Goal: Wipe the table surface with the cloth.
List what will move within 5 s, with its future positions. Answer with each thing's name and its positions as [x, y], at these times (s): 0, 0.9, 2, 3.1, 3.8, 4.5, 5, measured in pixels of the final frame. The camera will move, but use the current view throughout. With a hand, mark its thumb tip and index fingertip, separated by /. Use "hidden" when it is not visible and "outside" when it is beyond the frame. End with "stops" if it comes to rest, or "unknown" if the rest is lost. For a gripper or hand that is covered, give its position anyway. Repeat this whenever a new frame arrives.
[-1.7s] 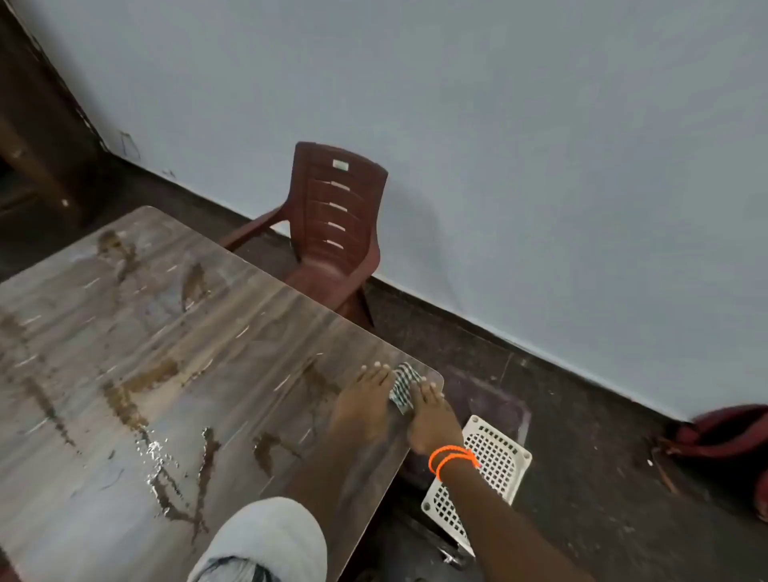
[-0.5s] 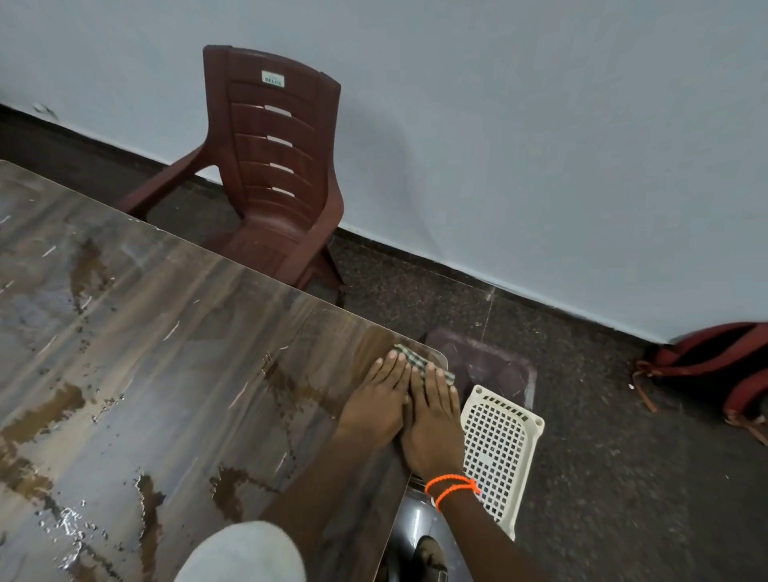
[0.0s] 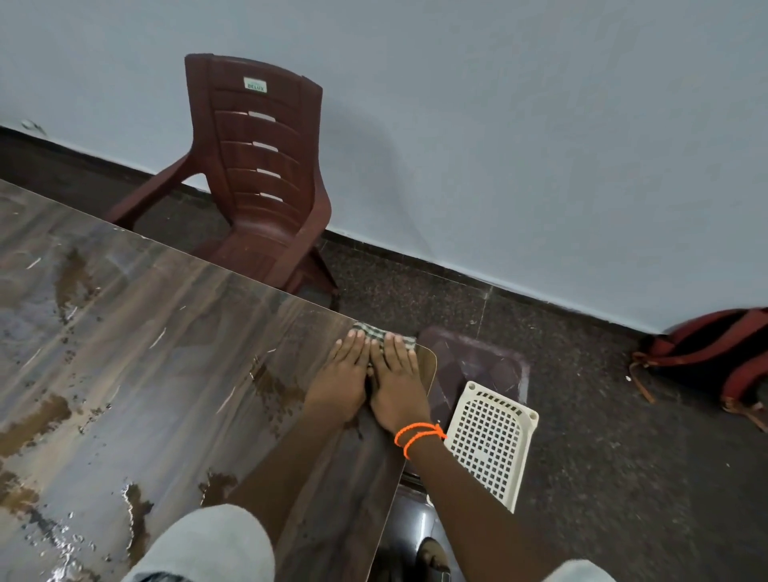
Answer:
green and white checkered cloth: [380, 340] [361, 395] [379, 437] [312, 504] [281, 510] [298, 575] outside
left hand: [361, 374]/[360, 349] [341, 439]/[344, 404] [375, 475]/[366, 445] [304, 545]/[298, 506] [267, 553]/[265, 516] outside outside
right hand: [375, 373]/[376, 342] [354, 439]/[360, 401] [383, 485]/[384, 438] [319, 560]/[310, 511] [298, 562]/[288, 512] outside/[307, 572] outside

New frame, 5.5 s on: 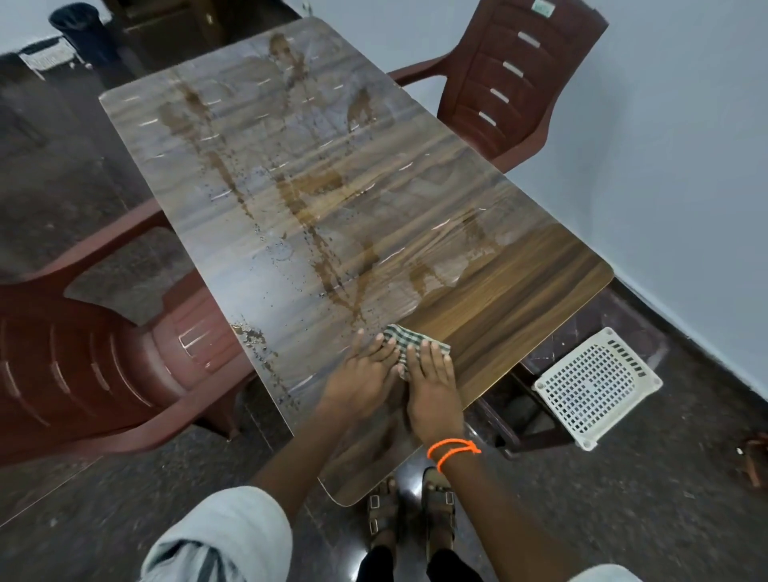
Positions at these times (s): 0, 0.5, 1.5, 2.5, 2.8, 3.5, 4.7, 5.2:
green and white checkered cloth: [410, 344] [389, 418] [331, 444] [291, 368] [293, 401] [284, 327] [307, 289] [353, 325]
left hand: [397, 367]/[397, 352] [379, 461]/[380, 433] [321, 493]/[320, 461] [282, 396]/[282, 378] [295, 442]/[290, 420] [275, 351]/[272, 340] [300, 312]/[298, 300] [353, 362]/[350, 344]
right hand: [414, 383]/[413, 351] [401, 478]/[393, 428] [352, 494]/[332, 449] [304, 404]/[297, 372] [305, 437]/[298, 406] [296, 358]/[290, 332] [315, 320]/[310, 298] [371, 363]/[358, 333]

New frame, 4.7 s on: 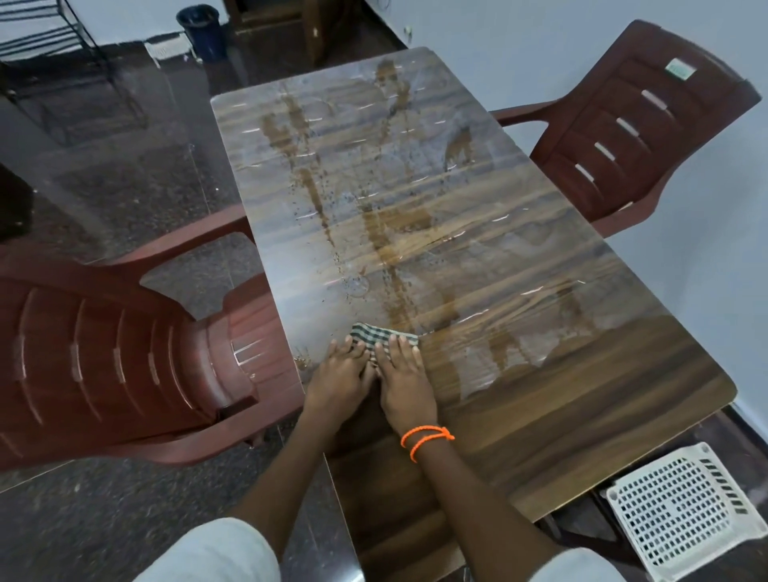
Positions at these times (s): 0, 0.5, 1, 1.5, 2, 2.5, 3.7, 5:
green and white checkered cloth: [380, 338] [424, 391] [423, 329] [474, 376] [458, 315] [509, 352] [556, 300] [551, 280]
left hand: [370, 364]/[368, 347] [419, 436]/[416, 411] [411, 361]/[411, 336] [472, 421]/[466, 395] [449, 348]/[446, 326] [506, 395]/[497, 372] [542, 324]/[541, 307] [537, 306]/[537, 287]
right hand: [383, 374]/[380, 347] [437, 440]/[427, 401] [433, 363]/[426, 335] [495, 419]/[478, 382] [469, 347]/[459, 320] [527, 394]/[512, 359] [563, 333]/[551, 310] [553, 312]/[545, 289]

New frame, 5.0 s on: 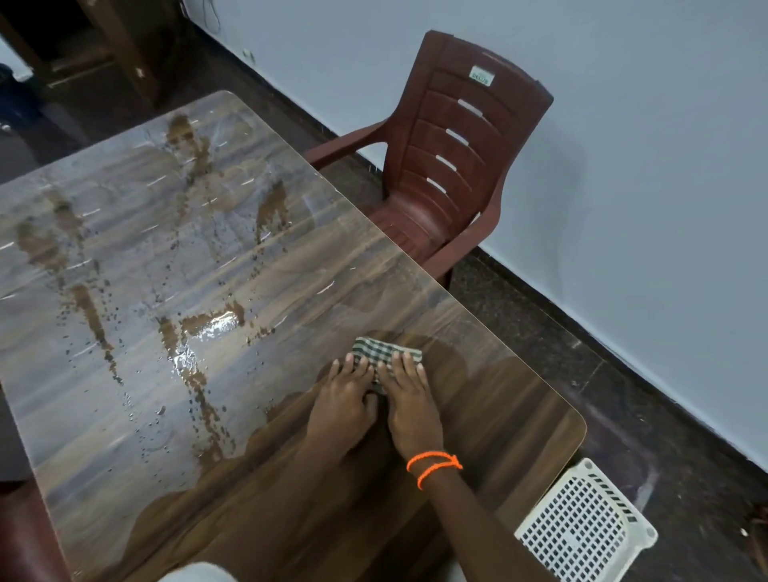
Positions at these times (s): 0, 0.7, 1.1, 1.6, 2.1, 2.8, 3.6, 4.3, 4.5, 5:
green and white checkered cloth: [383, 355] [432, 326] [454, 358] [485, 327] [415, 297] [433, 317] [380, 255] [396, 266] [387, 247] [347, 238]
left hand: [369, 396]/[371, 366] [414, 360]/[419, 332] [435, 402]/[445, 373] [460, 351]/[472, 335] [396, 324]/[402, 309] [420, 348]/[424, 324] [362, 283]/[370, 264] [384, 294]/[387, 266] [378, 273]/[381, 251] [333, 268]/[339, 246]
right hand: [391, 393]/[381, 365] [442, 360]/[431, 335] [463, 399]/[452, 370] [493, 357]/[484, 333] [425, 328]/[414, 303] [452, 346]/[436, 322] [392, 272]/[378, 256] [409, 288]/[394, 270] [402, 265]/[388, 250] [360, 255]/[345, 243]

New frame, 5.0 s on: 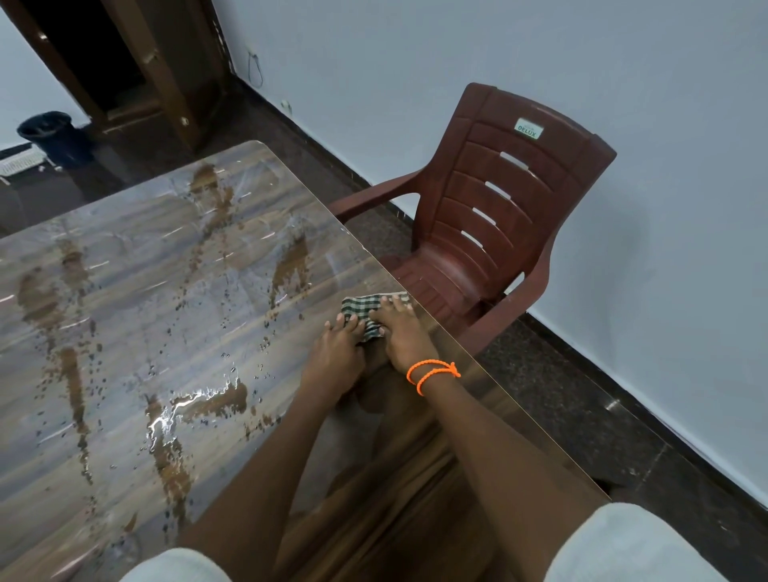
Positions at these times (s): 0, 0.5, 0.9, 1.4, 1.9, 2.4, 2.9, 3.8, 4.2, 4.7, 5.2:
green and white checkered cloth: [373, 310] [349, 375] [381, 393] [315, 347] [302, 430] [327, 399] [244, 411] [272, 456] [236, 538] [230, 481] outside
left hand: [354, 347]/[362, 318] [334, 431]/[337, 394] [373, 438]/[373, 397] [289, 385]/[304, 357] [300, 488]/[300, 450] [306, 435]/[319, 400] [212, 460]/[234, 437] [242, 507]/[261, 461] outside/[229, 557] [199, 540]/[217, 502] outside
right hand: [387, 329]/[370, 314] [364, 398]/[347, 381] [406, 415]/[384, 395] [336, 373]/[318, 349] [331, 470]/[304, 438] [352, 434]/[328, 407] [267, 444]/[243, 419] [305, 500]/[273, 464] [280, 579]/[238, 545] [262, 515]/[236, 484] outside

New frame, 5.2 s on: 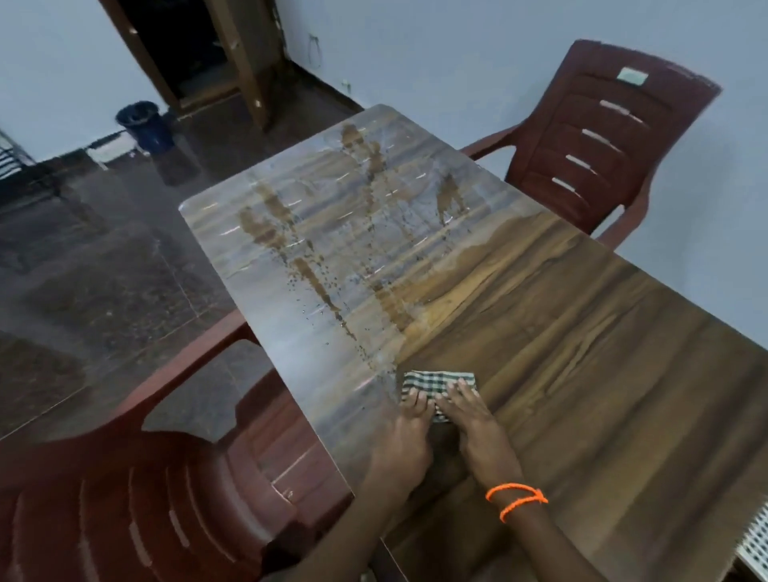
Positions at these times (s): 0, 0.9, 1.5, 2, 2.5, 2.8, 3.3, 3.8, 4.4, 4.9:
green and white checkered cloth: [437, 388] [397, 426] [378, 415] [386, 461] [335, 389] [341, 419] [343, 348] [367, 371] [353, 350] [426, 309]
left hand: [419, 432]/[430, 397] [371, 469]/[391, 440] [343, 452]/[365, 431] [361, 520]/[378, 486] [304, 417]/[324, 403] [318, 462]/[336, 441] [314, 373]/[332, 358] [346, 408]/[362, 387] [334, 384]/[348, 362] [403, 322]/[414, 317]
right hand: [469, 432]/[437, 397] [420, 473]/[399, 437] [387, 460]/[377, 423] [403, 506]/[389, 471] [338, 435]/[330, 404] [350, 467]/[341, 432] [349, 389]/[338, 358] [374, 408]/[367, 381] [361, 390]/[351, 360] [436, 344]/[424, 318]

